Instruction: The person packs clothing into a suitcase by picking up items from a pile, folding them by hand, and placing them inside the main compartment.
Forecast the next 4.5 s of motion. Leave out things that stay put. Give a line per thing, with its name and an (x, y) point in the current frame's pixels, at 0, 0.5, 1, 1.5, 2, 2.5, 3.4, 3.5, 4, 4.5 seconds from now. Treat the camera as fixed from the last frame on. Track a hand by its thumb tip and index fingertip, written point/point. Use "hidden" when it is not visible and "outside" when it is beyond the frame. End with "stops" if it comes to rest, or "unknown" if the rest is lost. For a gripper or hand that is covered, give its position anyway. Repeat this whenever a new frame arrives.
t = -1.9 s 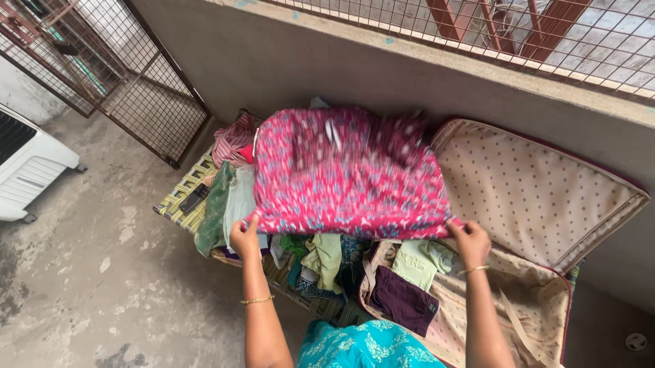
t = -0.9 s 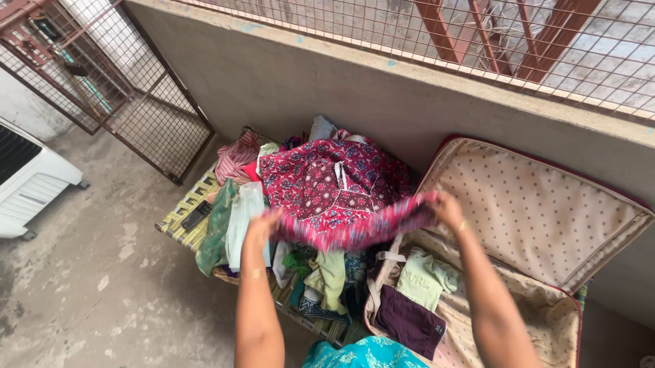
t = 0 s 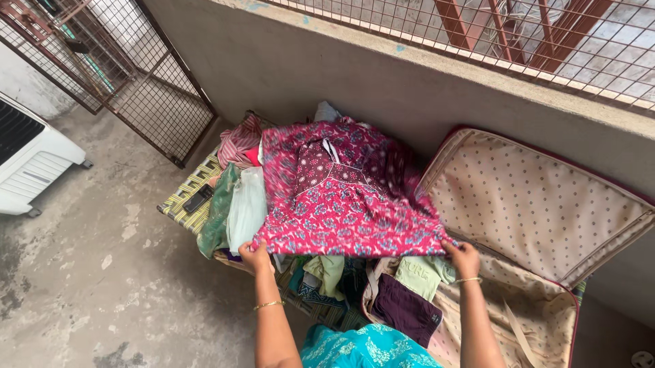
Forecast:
magenta floral dress: (346, 194) (344, 196) (348, 164) (344, 172) (488, 176) (548, 250) (569, 232) (566, 246) (509, 240) (532, 214)
left hand: (263, 235)/(249, 238) (276, 217)/(261, 214) (363, 195)/(365, 178) (361, 199)/(366, 185) (404, 158)/(393, 138) (521, 143)/(509, 125) (508, 157)/(507, 137) (494, 170)/(506, 152) (561, 162)/(552, 162) (508, 148)/(516, 147)
right hand: (440, 238)/(447, 243) (429, 224)/(440, 215) (376, 203)/(376, 186) (380, 187)/(383, 170) (606, 120)/(629, 124) outside outside outside (598, 163)/(616, 172) (633, 164)/(654, 167)

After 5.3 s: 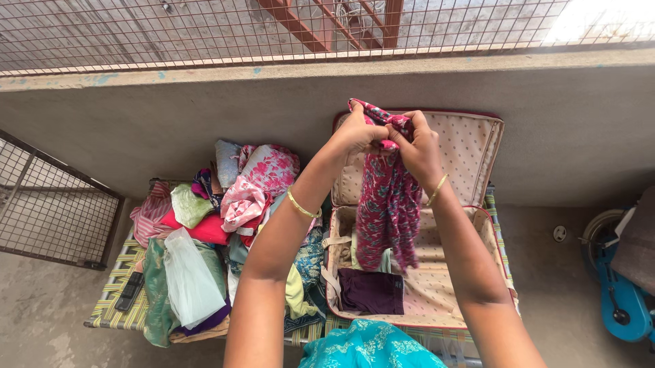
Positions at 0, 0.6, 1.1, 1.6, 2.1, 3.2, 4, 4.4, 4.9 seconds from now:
magenta floral dress: (387, 194) (377, 198) (394, 191) (394, 169) (405, 183) (377, 223) (378, 213) (387, 180) (348, 213)
left hand: (386, 134)/(349, 103) (367, 129)/(341, 100) (374, 188)/(369, 173) (392, 185)/(361, 161) (376, 217)/(381, 211) (352, 174)/(347, 172) (379, 219)/(387, 204) (340, 207)/(344, 195) (335, 218)/(348, 209)
right hand: (389, 127)/(399, 124) (380, 134)/(397, 120) (398, 127)/(420, 112) (403, 133)/(418, 120) (423, 109)/(448, 82) (408, 202)/(402, 191) (427, 190)/(407, 187) (384, 195)/(383, 201) (319, 304)/(312, 278)

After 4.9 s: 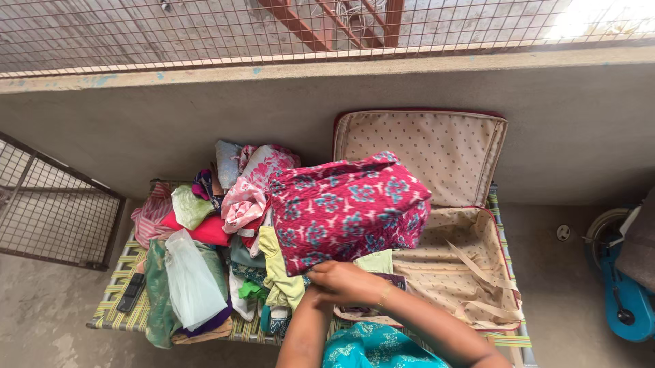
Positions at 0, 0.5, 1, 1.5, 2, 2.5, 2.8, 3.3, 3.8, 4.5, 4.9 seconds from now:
magenta floral dress: (348, 210) (316, 192) (329, 213) (329, 193) (306, 188) (392, 208) (390, 206) (366, 210) (376, 201) (337, 216) (328, 221)
left hand: (335, 215)/(348, 206) (310, 201)/(317, 190) (337, 213)/(348, 200) (318, 209)/(339, 198) (311, 201)/(330, 189) (362, 191)/(339, 175) (330, 195)/(335, 199) (297, 194)/(301, 191) (323, 204)/(299, 193) (349, 233)/(366, 226) (345, 232)/(362, 223)
right hand: (320, 302)/(312, 276) (372, 216)/(344, 185) (346, 207)/(327, 189) (372, 203)/(355, 180) (361, 212)/(360, 189) (389, 206)/(367, 194) (399, 196)/(373, 187) (435, 193)/(414, 194) (416, 184)/(406, 184) (338, 193)/(324, 194) (337, 201)/(329, 198)

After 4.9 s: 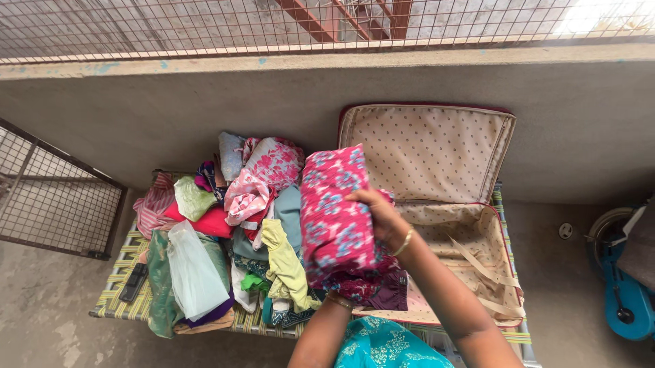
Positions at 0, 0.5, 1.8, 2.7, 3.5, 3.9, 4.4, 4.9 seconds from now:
magenta floral dress: (340, 218) (363, 215) (393, 203) (428, 208) (390, 240) (374, 233) stops
left hand: (356, 229)/(373, 221) (350, 215)/(367, 206) (361, 192)/(374, 190) (378, 233)/(382, 225) (381, 264)/(350, 250) (385, 261)/(366, 234) (370, 280)/(372, 250) (355, 296)/(368, 277)
right hand: (350, 198)/(343, 194) (395, 209)/(421, 173) (420, 206)/(405, 206) (447, 223)/(448, 209) (397, 242)/(402, 228) (382, 235)/(385, 226) (359, 249)/(366, 227) (365, 260)/(363, 231)

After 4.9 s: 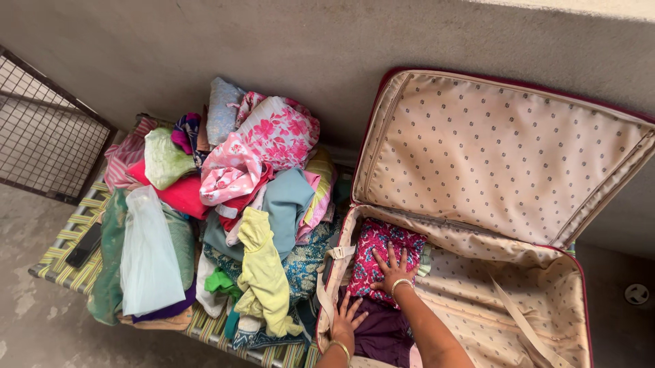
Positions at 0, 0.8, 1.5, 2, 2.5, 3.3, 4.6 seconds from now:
magenta floral dress: (386, 261) (358, 291) stops
small pale yellow T-shirt with dark print: (264, 273) (246, 265) (268, 259) (290, 218) (339, 223) (306, 260) (367, 255)
left hand: (347, 336)/(368, 312) (265, 257)/(240, 235) (252, 247)/(246, 238) (258, 231)/(246, 198) (265, 206)/(273, 202) (297, 252)/(270, 248) outside
right hand: (370, 290)/(374, 249) (309, 265)/(321, 237) (275, 273)/(287, 247) (301, 226)/(294, 209) (376, 191)/(356, 183) (304, 224)/(298, 224) (330, 209)/(331, 207)

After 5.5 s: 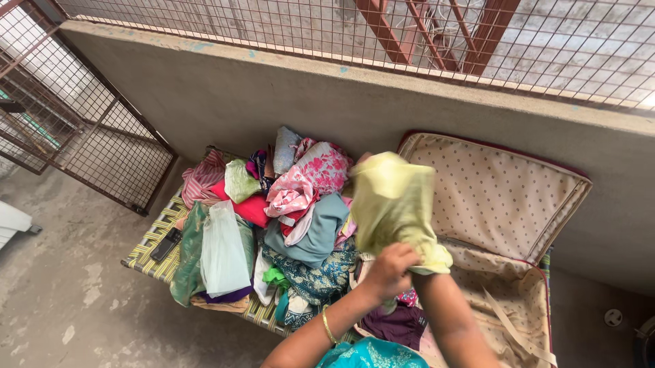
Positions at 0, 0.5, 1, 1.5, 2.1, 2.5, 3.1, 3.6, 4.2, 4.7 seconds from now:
small pale yellow T-shirt with dark print: (394, 210) (389, 213) (354, 232) (367, 214) (366, 236) (383, 225) (367, 233) (369, 227) (388, 234) (369, 236)
left hand: (407, 271)/(418, 262) (354, 220)/(352, 210) (324, 203)/(335, 202) (305, 197)/(323, 192) (356, 220)/(374, 218) (361, 250)/(362, 228) (379, 219)/(375, 205) (381, 231)/(379, 210) (340, 219)/(343, 207) (353, 203)/(374, 210)
right hand: (383, 193)/(379, 186) (375, 205)/(369, 198) (369, 221)/(358, 219) (429, 209)/(429, 204) (373, 233)/(365, 223) (414, 193)/(415, 190) (378, 239)/(394, 218) (386, 230)/(387, 225) (429, 217)/(425, 217) (399, 227)/(399, 222)

